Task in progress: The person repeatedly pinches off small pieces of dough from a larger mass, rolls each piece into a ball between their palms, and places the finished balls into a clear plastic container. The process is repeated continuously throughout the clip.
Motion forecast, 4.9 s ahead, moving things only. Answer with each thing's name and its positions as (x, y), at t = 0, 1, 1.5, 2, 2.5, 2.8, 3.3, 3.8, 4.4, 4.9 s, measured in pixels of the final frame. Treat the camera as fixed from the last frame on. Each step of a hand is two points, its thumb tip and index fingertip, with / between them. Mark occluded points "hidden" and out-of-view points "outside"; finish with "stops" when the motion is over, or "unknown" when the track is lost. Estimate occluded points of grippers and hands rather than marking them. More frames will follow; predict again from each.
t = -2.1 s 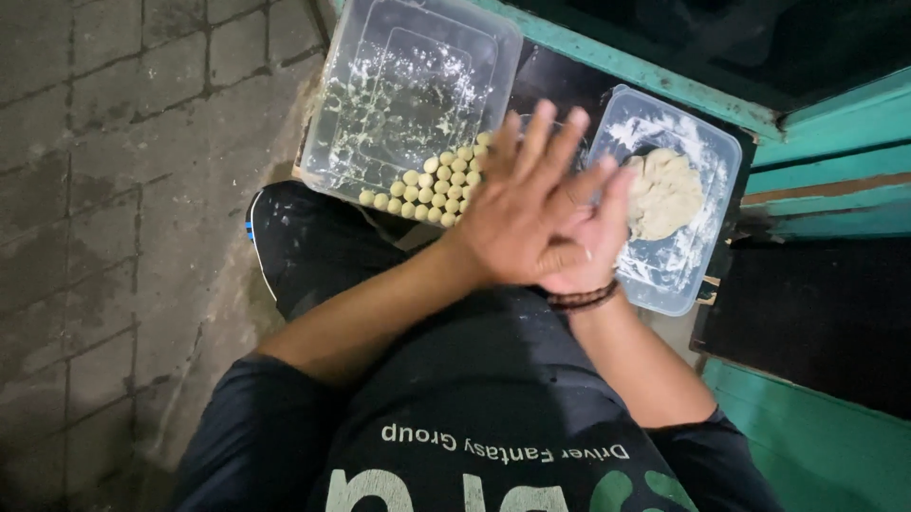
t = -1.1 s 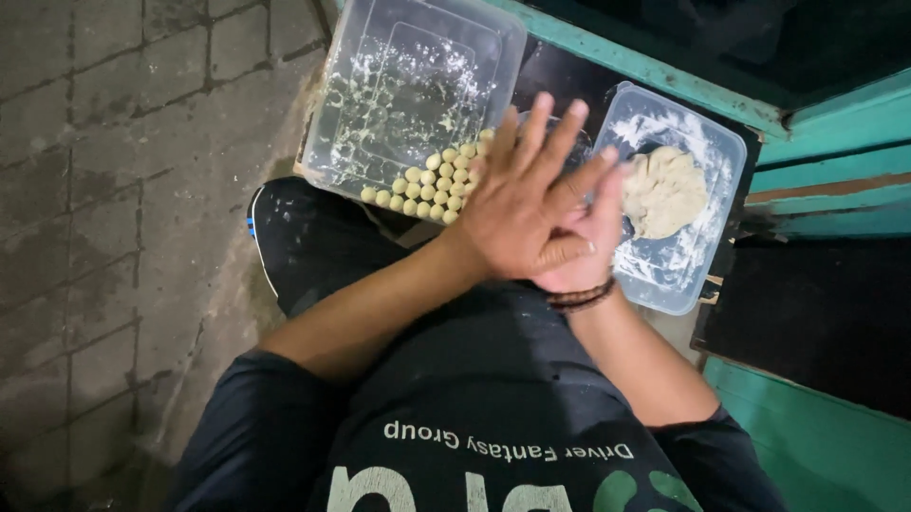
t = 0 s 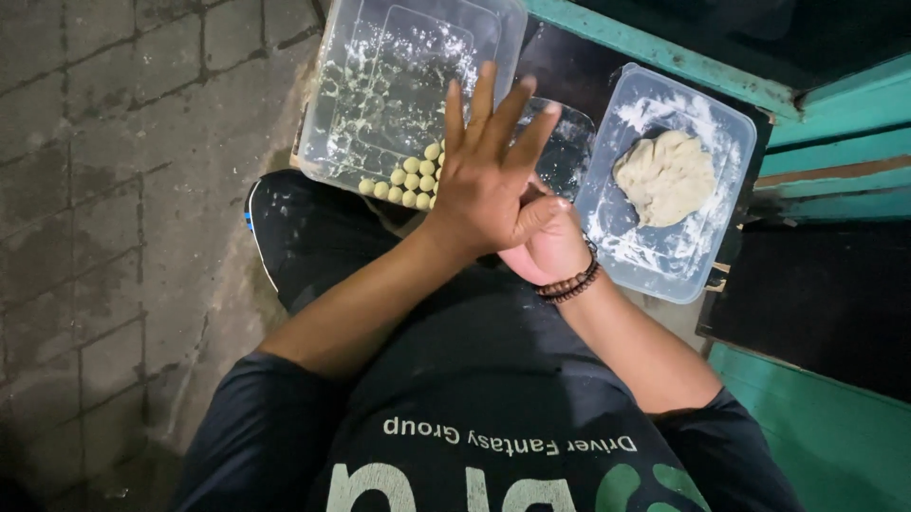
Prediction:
small piece of dough: hidden hidden hidden hidden hidden hidden hidden (674, 203) (544, 155) (542, 160)
left hand: (565, 212)/(552, 109) (381, 178)/(379, 167) (375, 172)/(371, 178) (366, 174)/(367, 164) (333, 177)/(337, 172) (309, 190)/(306, 182) (318, 211)/(317, 202) stops
right hand: (542, 163)/(507, 129) (595, 169)/(570, 155) (674, 189)/(659, 182) (664, 219)/(669, 222) (651, 211)/(660, 224) (660, 213)/(678, 203) (648, 200)/(655, 190) (688, 192)/(697, 190) (543, 151)/(549, 139) (539, 157)/(541, 156)

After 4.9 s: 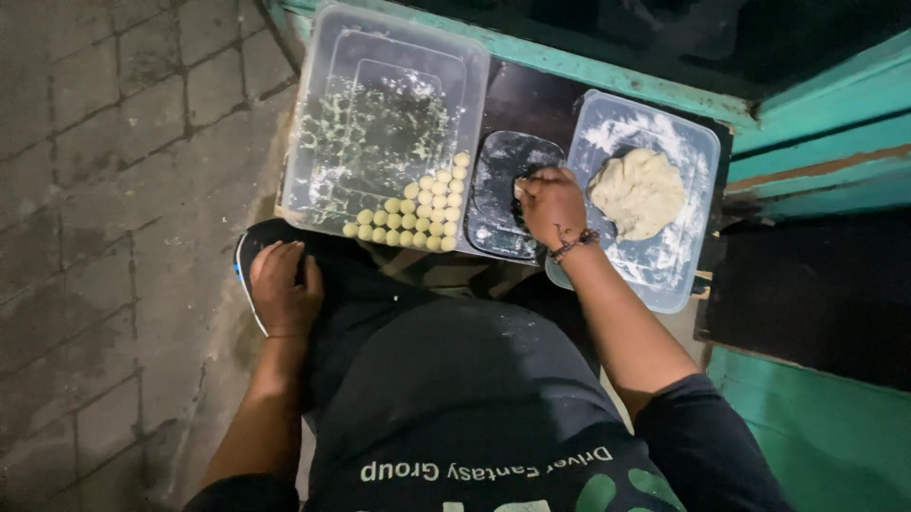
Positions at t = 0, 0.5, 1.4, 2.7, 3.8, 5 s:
right hand: (516, 185)/(518, 184) (522, 184)/(529, 176) (562, 181)/(556, 175) (640, 196)/(647, 189) (525, 190)/(524, 195) (617, 196)/(623, 192)

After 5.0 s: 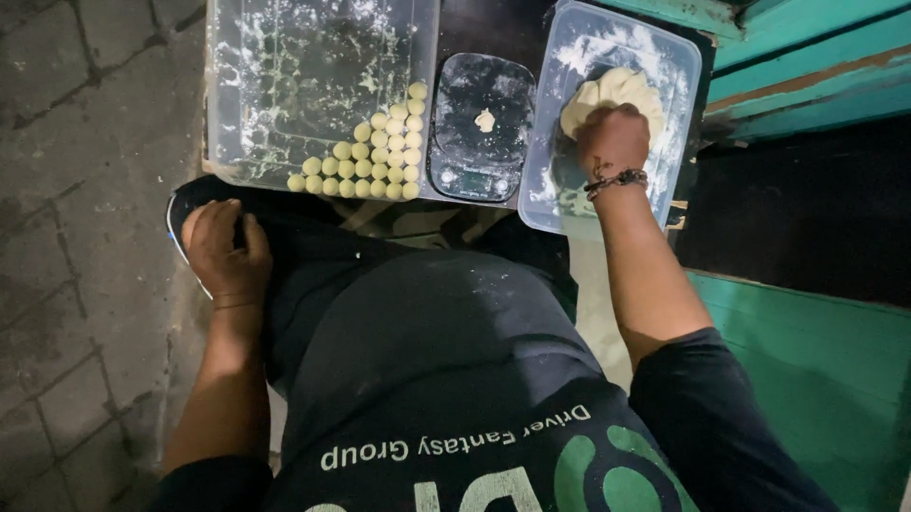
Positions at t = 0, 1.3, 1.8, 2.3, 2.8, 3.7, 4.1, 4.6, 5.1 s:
left hand: (247, 214)/(240, 206) (243, 215)/(239, 205) (245, 214)/(241, 205) (277, 195)/(271, 185) (411, 111)/(436, 91) (544, 214)/(548, 100) (531, 247)/(518, 132) (571, 291)/(610, 164) (547, 283)/(532, 156)
right hand: (591, 123)/(598, 119) (499, 115)/(492, 112) (473, 128)/(477, 118) (486, 119)/(493, 103) (432, 157)/(423, 147) (589, 177)/(475, 72) (604, 146)/(474, 72) (529, 188)/(426, 81) (626, 108)/(470, 65)

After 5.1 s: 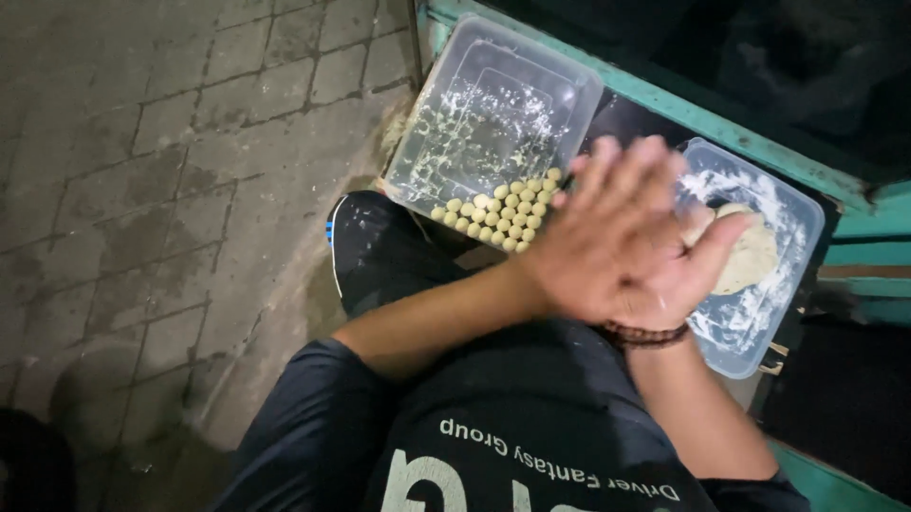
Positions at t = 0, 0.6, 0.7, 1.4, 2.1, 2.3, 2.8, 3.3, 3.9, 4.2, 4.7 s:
left hand: (661, 319)/(690, 208) (662, 300)/(696, 206) (658, 336)/(707, 240) (671, 342)/(717, 258) (655, 334)/(709, 240) (661, 321)/(694, 224) (655, 286)/(680, 193) (659, 328)/(691, 226) (645, 284)/(672, 193) (643, 284)/(665, 196) (639, 253)/(643, 174)
right hand: (758, 212)/(648, 151) (706, 212)/(618, 143) (690, 212)/(622, 137) (684, 216)/(614, 144) (665, 275)/(619, 179) (733, 203)/(638, 144) (668, 298)/(699, 210) (721, 238)/(661, 180) (632, 200)/(601, 134) (613, 168)/(587, 113) (623, 204)/(611, 165)

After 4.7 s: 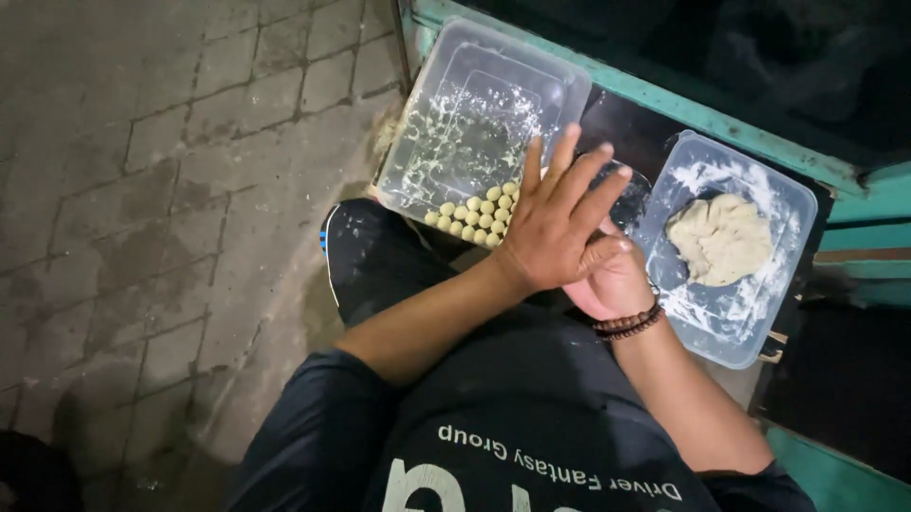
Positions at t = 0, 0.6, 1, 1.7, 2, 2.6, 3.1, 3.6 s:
left hand: (630, 250)/(629, 171) (512, 192)/(514, 180) (459, 207)/(458, 194) (473, 207)/(462, 218) (488, 227)/(480, 232) (424, 230)/(423, 228) (403, 265)/(401, 252) (395, 261)/(393, 251)
right hand: (612, 201)/(598, 162) (644, 203)/(603, 185) (690, 226)/(672, 217) (686, 256)/(701, 260) (690, 250)/(705, 262) (699, 267)/(702, 274) (711, 263)/(715, 255) (702, 260)/(713, 270)

